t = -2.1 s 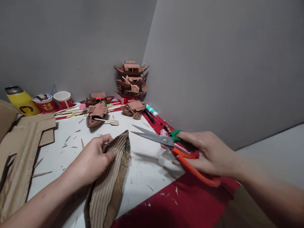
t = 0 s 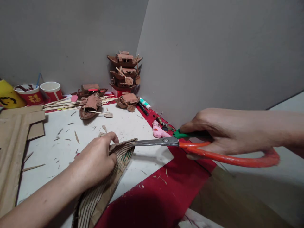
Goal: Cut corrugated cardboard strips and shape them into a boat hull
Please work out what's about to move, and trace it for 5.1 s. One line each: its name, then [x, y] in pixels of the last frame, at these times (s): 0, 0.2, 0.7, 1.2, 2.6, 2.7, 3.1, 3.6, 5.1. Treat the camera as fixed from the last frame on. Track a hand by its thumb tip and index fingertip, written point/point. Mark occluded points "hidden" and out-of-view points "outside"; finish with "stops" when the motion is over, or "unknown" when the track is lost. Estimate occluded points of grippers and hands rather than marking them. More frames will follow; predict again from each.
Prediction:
scissors with green and orange handles: [189, 144] [188, 145] [183, 148] [180, 148] [179, 145] [180, 143] [139, 138] hidden [149, 145]
cardboard boat hull: [107, 189] [107, 189] [106, 190] [105, 192] [114, 182] [116, 178] [116, 164] [118, 166] [124, 165]
leaf-shaped corrugated cardboard deck piece: [98, 189] [97, 190] [96, 191] [96, 193] [105, 182] [109, 177] [112, 162] [115, 164] [122, 164]
left hand: [114, 155]/[118, 147] [112, 155]/[118, 148] [111, 159]/[120, 148] [111, 160]/[120, 149] [118, 154]/[121, 147] [122, 151]/[122, 143] [114, 135]/[113, 130] [120, 139]/[119, 135] [122, 140]/[122, 135]
right hand: [185, 150]/[205, 146] [184, 151]/[205, 145] [182, 152]/[192, 145] [178, 154]/[192, 145] [179, 152]/[190, 148] [176, 154]/[186, 148] [140, 143]/[147, 148] [124, 134]/[117, 131] [118, 135]/[118, 135]

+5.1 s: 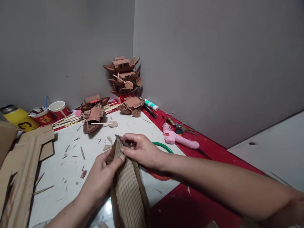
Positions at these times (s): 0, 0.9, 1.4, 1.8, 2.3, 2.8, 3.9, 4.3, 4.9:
scissors with green and orange handles: [159, 158] [159, 158] [159, 158] [159, 158] [159, 158] [159, 158] [143, 148] [147, 140] [145, 148]
cardboard boat hull: [131, 187] [130, 184] [133, 185] [134, 187] [133, 191] [138, 195] [113, 160] [115, 162] [116, 159]
leaf-shaped corrugated cardboard deck piece: [128, 185] [128, 181] [132, 183] [132, 184] [132, 188] [138, 192] [114, 157] [116, 158] [118, 156]
left hand: [126, 156]/[127, 148] [117, 153]/[119, 146] [121, 154]/[123, 149] [121, 152]/[122, 149] [122, 152]/[121, 147] [123, 152]/[123, 148] [99, 140]/[99, 137] stops
right hand: [121, 150]/[121, 149] [125, 148]/[119, 146] [125, 150]/[118, 148] [124, 152]/[117, 150] [123, 149]/[117, 149] [122, 151]/[119, 152] [165, 162]/[156, 155] [154, 154]/[155, 148] [137, 171]/[147, 155]

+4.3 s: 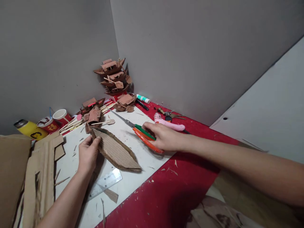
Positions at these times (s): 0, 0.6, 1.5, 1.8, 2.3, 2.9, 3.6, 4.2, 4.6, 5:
scissors with green and orange handles: [139, 130] [136, 137] [133, 134] [137, 134] stops
cardboard boat hull: [115, 152] [115, 148] [100, 143] [109, 147] [111, 150] [112, 149] [114, 155] [116, 158] stops
leaf-shaped corrugated cardboard deck piece: [116, 149] [116, 146] [102, 140] [110, 144] [113, 146] [113, 146] [116, 151] [118, 155] stops
left hand: [101, 137]/[101, 134] [100, 136]/[100, 134] [80, 130]/[81, 128] [91, 132]/[92, 129] [102, 136]/[98, 130] [102, 135]/[99, 128] [98, 134]/[99, 130] [95, 134]/[98, 134] [99, 134]/[100, 133] [98, 135]/[98, 134]
right hand: [145, 140]/[145, 136] [131, 154]/[138, 142] [134, 133]/[134, 130] [127, 159]/[122, 152] [126, 159]/[125, 157] [135, 167]/[128, 162] [135, 168]/[127, 161] [136, 172]/[128, 164] stops

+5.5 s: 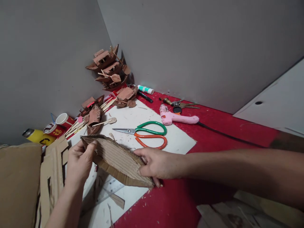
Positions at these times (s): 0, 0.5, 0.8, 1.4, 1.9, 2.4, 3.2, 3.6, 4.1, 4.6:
cardboard boat hull: [117, 162] [118, 161] [117, 160] [114, 147] [114, 148] [116, 157] [114, 155] [114, 157] [115, 160] [121, 169]
leaf-shaped corrugated cardboard deck piece: [119, 158] [119, 157] [119, 156] [115, 143] [115, 144] [117, 154] [115, 153] [114, 155] [114, 159] [119, 168]
left hand: [96, 141]/[97, 140] [99, 140]/[100, 138] [101, 140]/[101, 138] [120, 150]/[119, 145] [121, 150]/[120, 146] [101, 142]/[100, 139] [101, 142]/[98, 140] [100, 144]/[98, 141] [102, 144]/[99, 138] [109, 147]/[106, 139]
right hand: [141, 174]/[133, 167] [142, 175]/[134, 168] [142, 174]/[134, 166] [137, 164]/[128, 156] [137, 165]/[125, 148] [139, 172]/[124, 149] [140, 148]/[133, 139] [155, 137]/[149, 137] [148, 144]/[154, 140] [141, 145]/[146, 134]

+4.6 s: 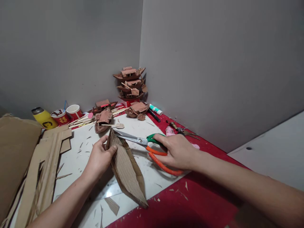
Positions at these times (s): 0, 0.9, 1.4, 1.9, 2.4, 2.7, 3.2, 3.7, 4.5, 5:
scissors with green and orange handles: [150, 145] [150, 143] [151, 144] [155, 146] [145, 142] [133, 139] [134, 141] stops
cardboard boat hull: [127, 168] [128, 171] [128, 172] [130, 177] [133, 176] [141, 179] [146, 182] stops
leaf-shaped corrugated cardboard deck piece: [125, 167] [126, 170] [127, 171] [128, 175] [132, 176] [139, 179] [145, 182] [146, 184] [154, 199] [155, 190]
left hand: [121, 144]/[118, 137] [122, 147]/[119, 139] [123, 148]/[121, 138] [123, 149]/[118, 132] [124, 150]/[119, 134] [129, 153]/[122, 134] [129, 156]/[126, 139] [130, 157]/[126, 143] [135, 166]/[130, 156] [130, 155]/[128, 154]
right hand: [150, 153]/[155, 145] [149, 151]/[157, 144] [153, 152]/[159, 146] [156, 154]/[161, 148] [143, 148]/[153, 150] [139, 151]/[140, 146] [141, 152]/[142, 147] [140, 152]/[141, 146] [142, 153]/[144, 147] [142, 152]/[144, 147]

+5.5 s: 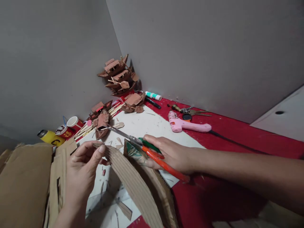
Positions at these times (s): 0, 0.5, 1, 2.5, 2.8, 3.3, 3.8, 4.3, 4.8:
scissors with green and orange handles: [143, 147] [143, 154] [146, 154] [147, 156] [146, 155] [146, 154] [146, 154] [144, 141] [148, 134]
leaf-shaped corrugated cardboard deck piece: [134, 184] [140, 182] [141, 183] [138, 189] [138, 189] [141, 187] [142, 189] [142, 192] [150, 184]
left hand: [104, 149]/[101, 146] [100, 151]/[94, 148] [102, 153]/[94, 149] [110, 157]/[102, 154] [104, 153]/[100, 152] [110, 153]/[105, 152] [113, 157]/[112, 154] [115, 154]/[114, 155] [118, 149]/[116, 150]
right hand: [142, 164]/[150, 153] [146, 173]/[153, 152] [147, 173]/[155, 154] [147, 170]/[157, 156] [147, 169]/[155, 157] [145, 169]/[154, 155] [146, 169]/[154, 153] [144, 153]/[153, 143] [153, 139]/[157, 135]

